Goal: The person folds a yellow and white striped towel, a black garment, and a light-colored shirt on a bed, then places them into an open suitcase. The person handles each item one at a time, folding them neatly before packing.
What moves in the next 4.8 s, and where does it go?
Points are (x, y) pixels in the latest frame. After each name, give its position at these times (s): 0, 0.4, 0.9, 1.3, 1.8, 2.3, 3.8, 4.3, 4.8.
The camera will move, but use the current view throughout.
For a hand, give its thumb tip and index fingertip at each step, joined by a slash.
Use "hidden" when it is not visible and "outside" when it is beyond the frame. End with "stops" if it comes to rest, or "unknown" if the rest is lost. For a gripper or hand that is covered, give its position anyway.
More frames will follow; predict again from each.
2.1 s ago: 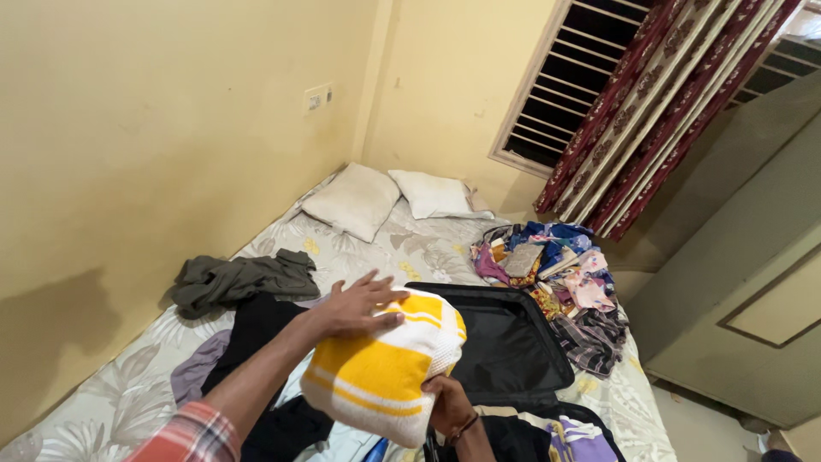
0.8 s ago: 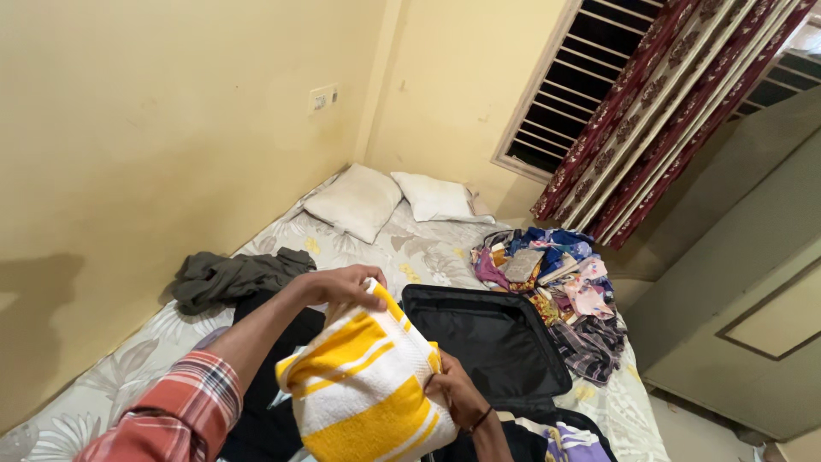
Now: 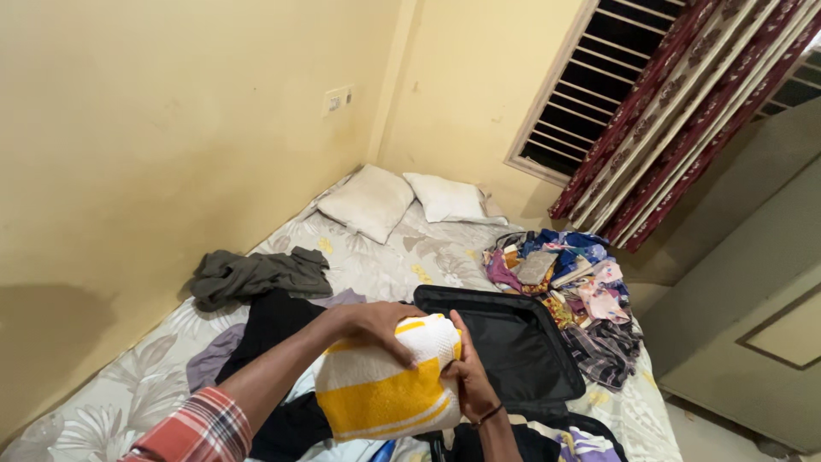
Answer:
yellow and white striped towel: (389, 381) (384, 384) (411, 351) (418, 349) (407, 380) (408, 383) (460, 427) outside outside
left hand: (411, 367)/(428, 326) (408, 355)/(419, 327) (393, 308)/(380, 285) (394, 334)/(387, 325) (373, 332)/(372, 304) (360, 298)/(367, 292) (436, 396)/(442, 387) (483, 459)/outside outside
right hand: (446, 375)/(449, 314) (444, 365)/(431, 344) (450, 353)/(446, 346) (457, 353)/(441, 349) (450, 379)/(445, 373) (460, 390)/(444, 382) (512, 432)/(514, 426) outside outside

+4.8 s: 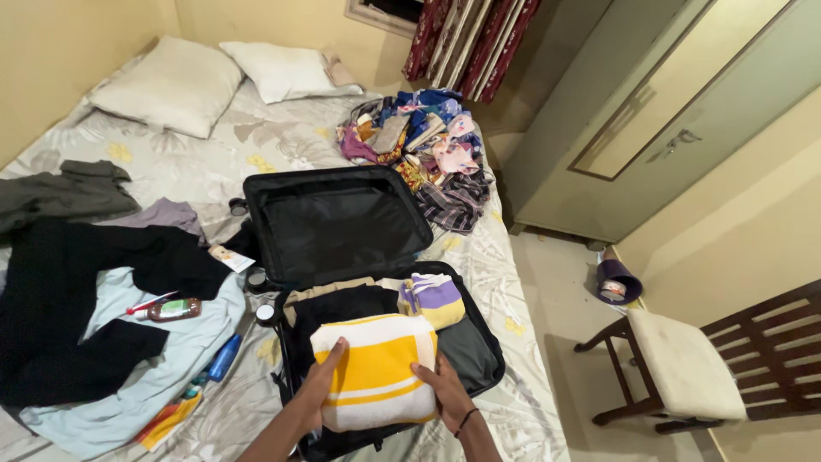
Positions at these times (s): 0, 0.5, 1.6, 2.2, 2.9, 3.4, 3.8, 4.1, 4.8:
yellow and white striped towel: (376, 370) (379, 372) (480, 384) (456, 364) (455, 369) (460, 369) stops
left hand: (343, 341)/(351, 354) (352, 331)/(347, 334) (440, 371)/(431, 374) (423, 377)/(408, 374) (445, 409)/(436, 351) (449, 409)/(434, 350) (433, 390)/(444, 349) (428, 378)/(440, 354) (439, 397)/(442, 350)
right hand: (415, 364)/(417, 347) (414, 378)/(424, 354) (498, 378)/(500, 365) (472, 359)/(471, 347) (455, 373)/(459, 367) (464, 380)/(462, 338) (470, 397)/(448, 344) (466, 391)/(446, 342) (471, 400)/(456, 344)

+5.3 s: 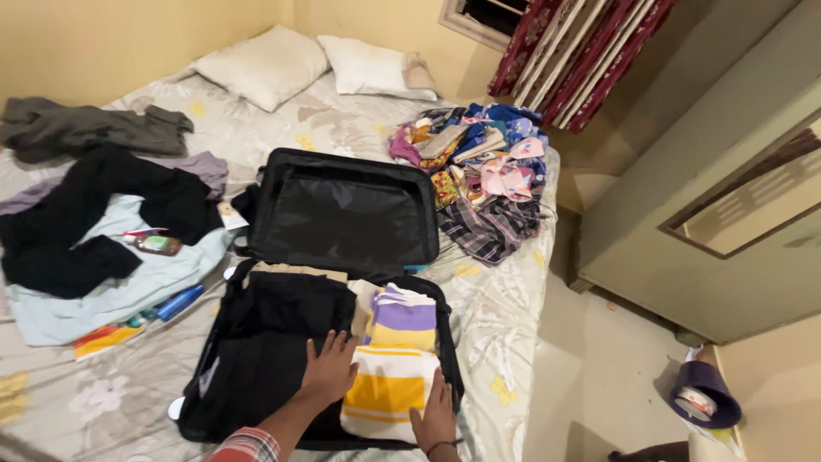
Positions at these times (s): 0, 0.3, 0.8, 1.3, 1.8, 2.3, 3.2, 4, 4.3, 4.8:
black trousers: (85, 190) (85, 190) (85, 190) (85, 190) (85, 190) (85, 190) (85, 190) (131, 208) (134, 208) (108, 176)
left hand: (354, 367)/(353, 336) (341, 353)/(335, 317) (208, 332)/(183, 295) (98, 341)/(66, 307) (20, 371)/outside (9, 290)/outside (74, 281)/(61, 252) (114, 256)/(121, 251) (113, 259)/(119, 260) (110, 213)/(128, 210)
right hand: (411, 412)/(440, 369) (390, 388)/(424, 355) (304, 377)/(334, 338) (169, 352)/(189, 336) (124, 361)/(149, 341) (90, 275)/(125, 241) (127, 237)/(166, 223) (145, 245)/(177, 228) (141, 250)/(173, 233) (164, 222)/(185, 231)

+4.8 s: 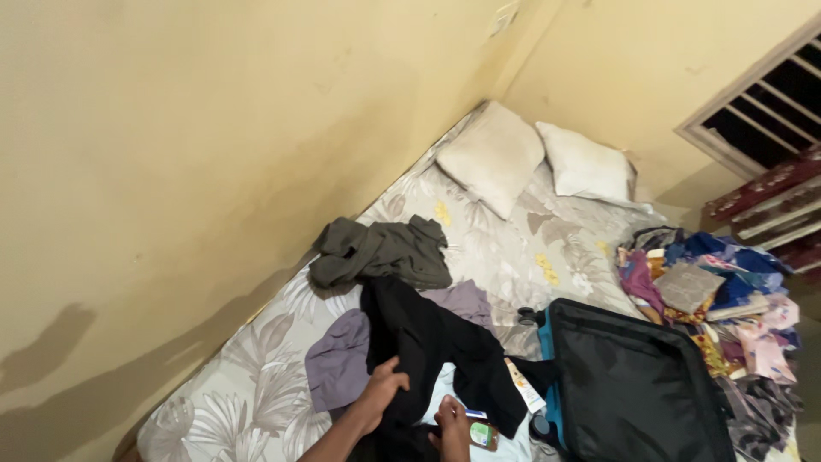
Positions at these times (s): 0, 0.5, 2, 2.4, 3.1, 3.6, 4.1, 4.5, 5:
black trousers: (417, 349) (413, 369) (462, 429) (466, 432) (443, 443) (439, 427) (451, 451) (452, 431) outside
left hand: (406, 386)/(401, 363) (451, 455)/(455, 455) outside (446, 419)/(441, 431) (393, 342)/(446, 352) (462, 388)/(468, 351) (453, 417)/(475, 411) (470, 394)/(468, 374) (455, 388)/(458, 360)
right hand: (445, 393)/(445, 390) (457, 399)/(457, 383) (526, 418)/(497, 412) (507, 420)/(500, 404) (475, 424)/(475, 403) (491, 409)/(488, 403) (531, 388)/(541, 372) (530, 398)/(517, 390) (538, 403)/(529, 401)

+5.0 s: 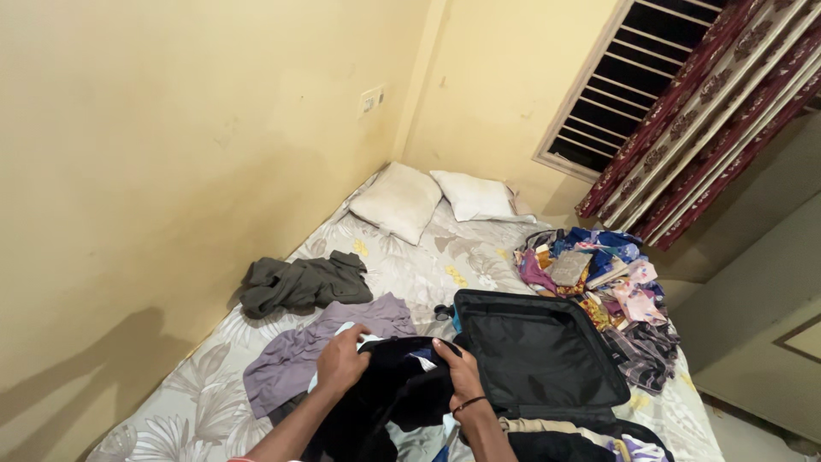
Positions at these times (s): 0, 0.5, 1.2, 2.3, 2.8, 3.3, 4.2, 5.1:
black trousers: (382, 398) (381, 407) (374, 362) (349, 355) (353, 375) (357, 383) (366, 392) (366, 377)
left hand: (372, 353)/(370, 330) (406, 351)/(417, 336) (365, 259)/(366, 250) (263, 244)/(266, 235) (269, 309)/(249, 304) (248, 344)/(242, 334) (293, 389)/(287, 377) (295, 320)/(299, 310)
right hand: (435, 342)/(431, 345) (431, 362)/(433, 342) (384, 409)/(405, 393) (404, 391)/(415, 379) (444, 351)/(443, 346) (451, 335)/(463, 331) (473, 339)/(473, 346) (490, 351)/(499, 354)

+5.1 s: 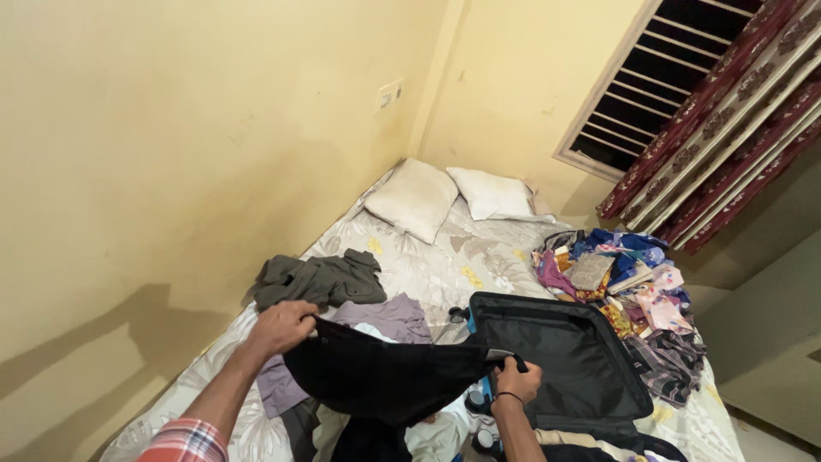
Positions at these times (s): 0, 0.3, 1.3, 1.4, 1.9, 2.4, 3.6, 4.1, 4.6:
black trousers: (382, 381) (382, 376) (423, 368) (413, 376) (405, 387) (406, 384) (407, 390) (423, 385) (407, 365)
left hand: (314, 320)/(318, 310) (319, 334)/(310, 311) (354, 308)/(351, 292) (334, 315)/(340, 300) (294, 295)/(298, 283) (376, 301)/(398, 295) (438, 337)/(438, 294) (391, 357)/(388, 324) (399, 290)/(395, 280)
right hand: (509, 359)/(518, 362) (506, 352)/(517, 343) (528, 333)/(529, 330) (526, 337)/(529, 331) (505, 382)/(492, 372) (479, 349)/(459, 321) (460, 337)/(466, 328) (489, 336)/(509, 319) (486, 335)/(496, 328)

